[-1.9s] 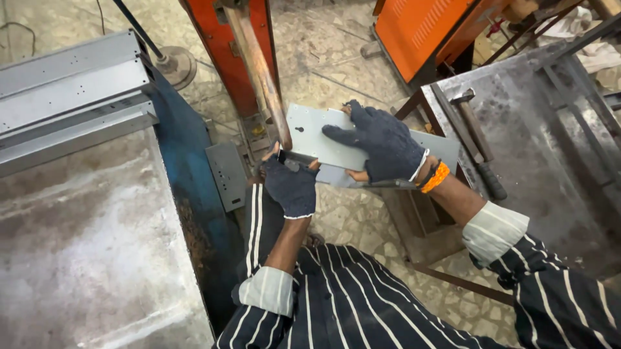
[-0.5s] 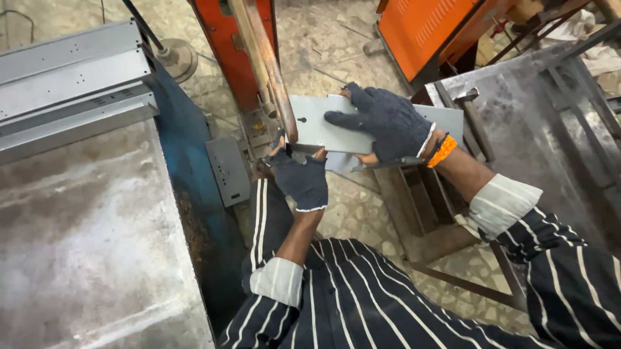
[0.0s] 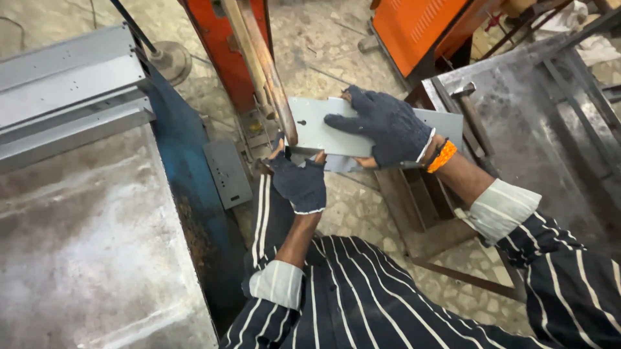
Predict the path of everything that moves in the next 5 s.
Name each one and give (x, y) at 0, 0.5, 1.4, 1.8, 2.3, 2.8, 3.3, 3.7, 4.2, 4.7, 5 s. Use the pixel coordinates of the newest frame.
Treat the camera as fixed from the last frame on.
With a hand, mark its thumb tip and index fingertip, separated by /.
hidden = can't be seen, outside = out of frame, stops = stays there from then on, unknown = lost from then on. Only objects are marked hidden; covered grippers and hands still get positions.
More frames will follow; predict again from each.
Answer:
gray sheet-metal frame with vents: (369, 138) (369, 138) (368, 164) (367, 165) (356, 172) (359, 168) (367, 160) (363, 157) (365, 159) (360, 167) (361, 177)
left hand: (323, 151)/(281, 139) (327, 154)/(284, 139) (325, 155)/(289, 126) (327, 157)/(292, 127) (324, 159)/(300, 119) (324, 155)/(299, 121) (323, 150)/(290, 122) (321, 151)/(286, 121) (330, 170)/(286, 124) (301, 156)/(285, 122) (289, 142)/(290, 134)
right hand: (360, 160)/(328, 120) (359, 161)/(328, 118) (357, 176)/(339, 127) (356, 180)/(339, 129) (339, 185)/(347, 131) (343, 178)/(345, 123) (348, 172)/(336, 121) (347, 173)/(337, 122) (347, 174)/(340, 127) (344, 179)/(337, 126) (339, 183)/(341, 131)

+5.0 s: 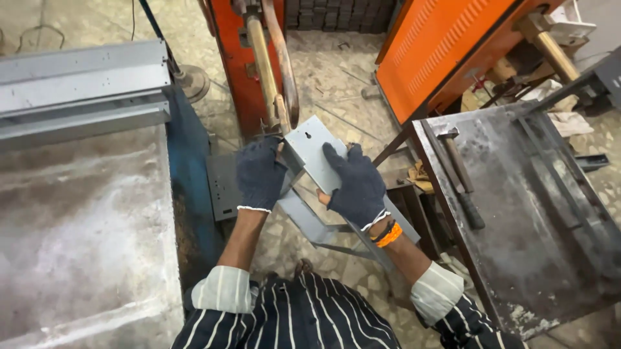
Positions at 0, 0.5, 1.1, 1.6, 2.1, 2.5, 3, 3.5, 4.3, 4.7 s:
gray sheet-metal frame with vents: (340, 189) (335, 211) (364, 255) (351, 236) (273, 208) (302, 220) (314, 234) (299, 254) (263, 248) (258, 214)
small metal try square: (289, 163) (274, 174) (281, 181) (298, 177) (361, 180) (342, 199) (191, 168) (278, 199) (237, 186) (233, 146)
left hand: (279, 150)/(280, 142) (265, 176)/(266, 165) (273, 188)/(275, 196) (289, 186)/(292, 192) (350, 204)/(349, 192) (347, 214)/(346, 200) (181, 177)/(192, 178) (269, 207)/(273, 217) (233, 195)/(238, 206) (224, 156)/(235, 166)
right hand: (319, 193)/(325, 144) (311, 211)/(318, 160) (360, 284)/(388, 220) (433, 268)/(452, 201) (346, 227)/(348, 213) (346, 238)/(364, 232) (372, 250)/(383, 235) (366, 252)/(367, 225) (311, 193)/(301, 192) (291, 191)/(305, 138)

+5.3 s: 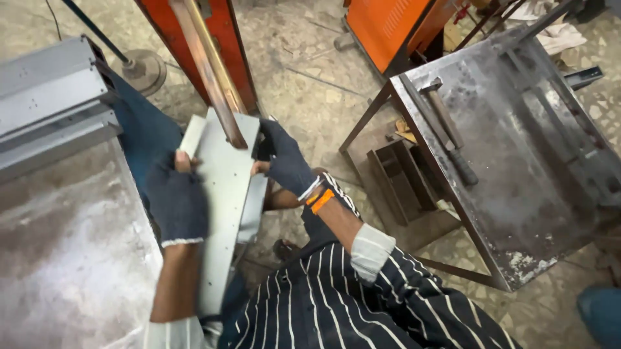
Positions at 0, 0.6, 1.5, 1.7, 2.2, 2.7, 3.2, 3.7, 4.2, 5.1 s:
gray sheet-metal frame with vents: (221, 208) (232, 220) (242, 208) (242, 209) (240, 212) (239, 211) (238, 215) (234, 208) (232, 211) (235, 216)
small metal try square: (191, 140) (242, 191) (284, 135) (270, 124) (266, 120) (269, 125) (270, 125) (272, 132) (270, 134) (273, 141)
left hand: (181, 151)/(195, 162) (222, 201)/(218, 203) (238, 162)/(220, 134) (237, 158)/(220, 133) (236, 158)/(220, 136) (234, 157)/(219, 138) (231, 155)/(220, 151) (229, 148)/(222, 148) (227, 152)/(219, 148) (230, 155)/(221, 146)
right hand: (246, 172)/(256, 121) (266, 189)/(271, 167) (296, 144)/(289, 129) (280, 130)/(274, 118) (272, 121)/(263, 118) (268, 151)/(262, 121) (264, 166)/(265, 120) (256, 157)/(265, 117) (257, 160)/(263, 119) (255, 167)/(267, 124)

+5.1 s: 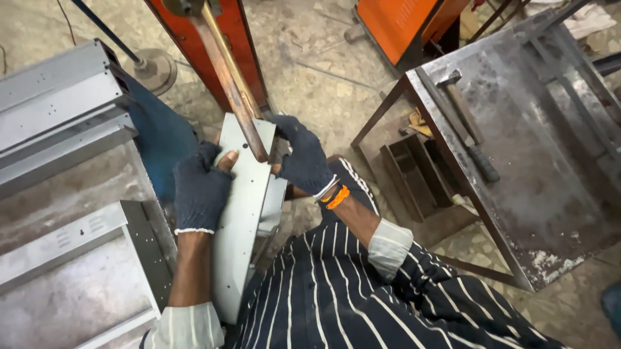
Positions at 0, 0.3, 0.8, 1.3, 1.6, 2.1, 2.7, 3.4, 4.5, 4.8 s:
gray sheet-metal frame with vents: (241, 215) (238, 216) (228, 211) (218, 216) (201, 214) (195, 214) (226, 242) (347, 290) (584, 156) outside
small metal try square: (278, 138) (278, 139) (279, 146) (278, 152) (277, 155) (282, 165) (297, 159) (350, 202) (402, 116) (408, 151)
left hand: (234, 154)/(224, 144) (236, 156)/(224, 147) (228, 158)/(221, 155) (227, 152)/(220, 149) (223, 150)/(216, 140) (226, 148)/(214, 148) (222, 154)/(226, 174) (342, 216)/(343, 199) (405, 105)/(406, 111) (414, 139)/(412, 149)
right hand: (259, 165)/(271, 121) (262, 170)/(271, 121) (264, 173)/(270, 130) (268, 176)/(273, 133) (278, 173)/(274, 135) (283, 173)/(277, 150) (309, 165)/(306, 160) (365, 194)/(357, 189) (516, 156)/(550, 156) (566, 78)/(599, 72)

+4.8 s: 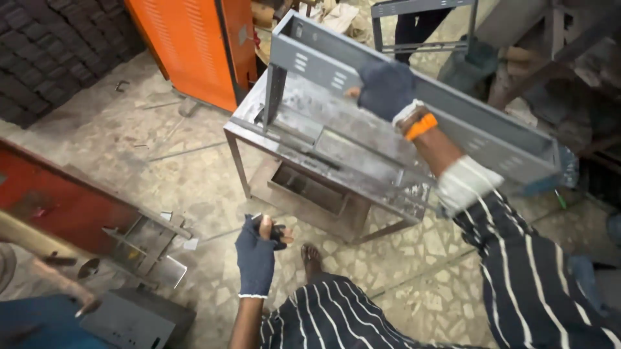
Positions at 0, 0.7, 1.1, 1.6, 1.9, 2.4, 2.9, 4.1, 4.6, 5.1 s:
gray sheet-metal frame with vents: (398, 121) (402, 66) (400, 46) (409, 44) (359, 86) stops
gray sheet-metal frame with vents: outside outside outside outside outside outside outside outside outside (215, 340)
small metal try square: (270, 229) (282, 191) (282, 193) (264, 182) (251, 195) (203, 267) outside outside hidden hidden
left hand: (266, 218)/(274, 222) (279, 181)/(285, 188) (280, 182)/(285, 188) (267, 168)/(270, 180) (256, 183)/(260, 191) (203, 255)/(206, 255) outside outside outside (263, 254)/(253, 252)
right hand: (343, 96)/(361, 78) (379, 52)/(378, 39) (371, 40)/(367, 23) (356, 51)/(352, 26) (317, 83)/(311, 56) (233, 209)/(215, 190) (181, 347)/(151, 348) outside (211, 331)/(207, 318) (249, 225)/(237, 235)

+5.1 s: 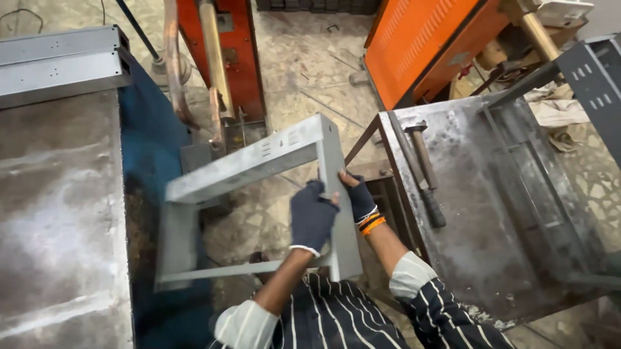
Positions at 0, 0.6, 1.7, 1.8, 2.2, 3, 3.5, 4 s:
gray sheet-metal frame with vents: (257, 208) (341, 216) (219, 174) (215, 173) (172, 162) (183, 159) stops
small metal try square: hidden (312, 238) (265, 226) (251, 220) (186, 161) (213, 143) (211, 136) (215, 137)
left hand: (336, 194)/(331, 186) (327, 230)/(324, 230) (274, 220)/(277, 216) (261, 224)/(267, 214) (183, 159)/(185, 127) (207, 127)/(211, 110) (222, 129)/(214, 114) (223, 126)/(202, 93)
right hand: (340, 170)/(324, 169) (324, 190)/(312, 181) (233, 195)/(247, 136) (237, 196)/(246, 131) (243, 187)/(245, 127) (240, 189)/(239, 128) (239, 187)/(242, 129) (246, 188)/(242, 128)

